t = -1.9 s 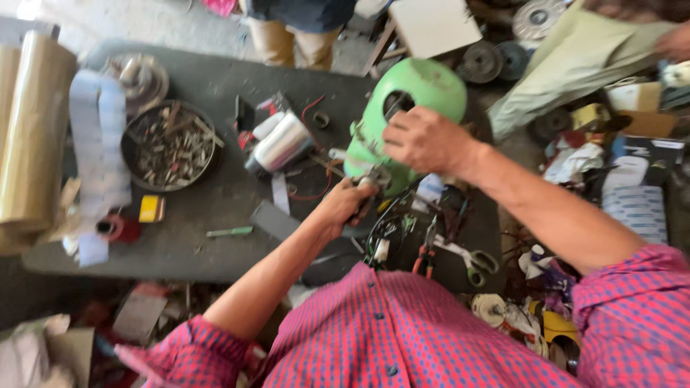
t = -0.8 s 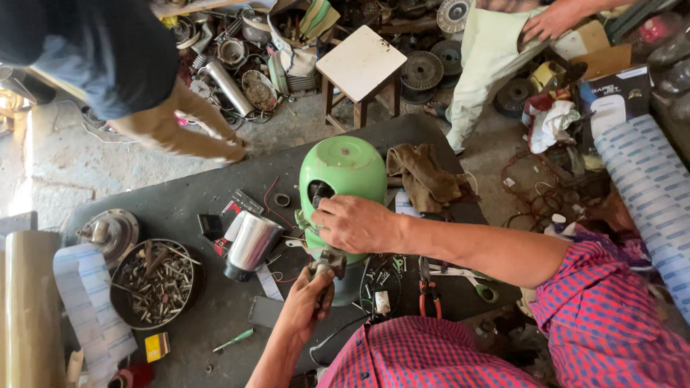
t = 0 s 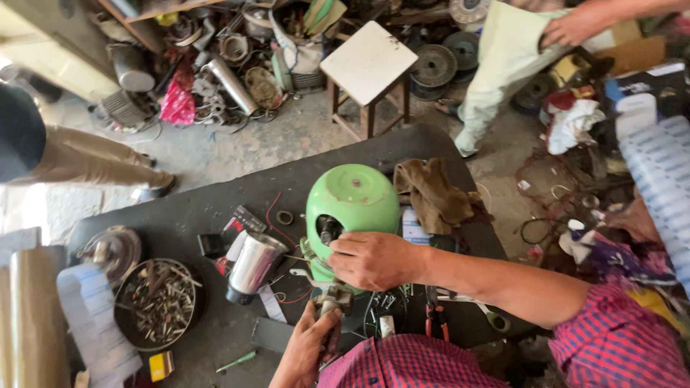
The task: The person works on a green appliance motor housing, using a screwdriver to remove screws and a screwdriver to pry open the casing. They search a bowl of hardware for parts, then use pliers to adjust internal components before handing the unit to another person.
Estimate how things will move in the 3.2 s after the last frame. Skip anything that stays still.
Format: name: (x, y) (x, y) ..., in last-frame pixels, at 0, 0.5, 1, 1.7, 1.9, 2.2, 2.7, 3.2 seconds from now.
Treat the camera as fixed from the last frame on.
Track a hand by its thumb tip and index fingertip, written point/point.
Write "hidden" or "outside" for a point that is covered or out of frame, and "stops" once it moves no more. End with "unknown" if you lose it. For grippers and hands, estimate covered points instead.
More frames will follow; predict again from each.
left hand: (337, 312)/(333, 308) (338, 312)/(334, 311) (339, 309)/(336, 308) (327, 291)/(330, 294) (328, 290)/(337, 289) (326, 286)/(332, 288) stops
right hand: (349, 281)/(343, 266) (345, 282)/(340, 271) (344, 280)/(343, 271) (328, 259)/(338, 251) (322, 255)/(329, 247) (321, 254)/(334, 245) (325, 254)/(344, 251) (326, 254)/(342, 252)

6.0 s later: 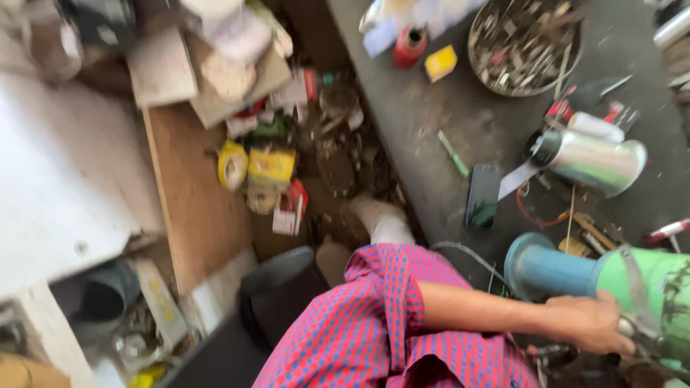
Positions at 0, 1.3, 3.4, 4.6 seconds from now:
green appliance motor housing: (652, 302) (667, 341) (604, 325) outside
left hand: (631, 349)/(594, 299) (531, 322)/(520, 293) outside outside

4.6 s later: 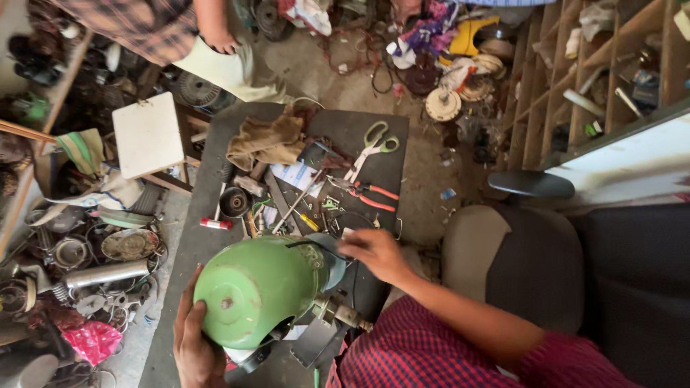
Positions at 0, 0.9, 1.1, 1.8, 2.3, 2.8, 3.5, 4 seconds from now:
green appliance motor housing: (259, 289) (260, 308) (258, 312) (240, 296) (239, 287) (237, 280) (198, 280) (206, 279)
left hand: (201, 298)/(203, 267) (212, 300)/(205, 287) (207, 305)/(199, 292) (189, 294)/(177, 279) (186, 282)/(182, 259) (178, 280)/(174, 256) (122, 280)/(132, 257) (135, 279)/(141, 256)
right hand: (341, 251)/(340, 247) (355, 327)/(359, 319) (355, 320)/(355, 313) (346, 242)/(346, 229) (315, 265)/(314, 252) (303, 275)/(302, 259) (263, 276)/(258, 260) (265, 277)/(256, 262)

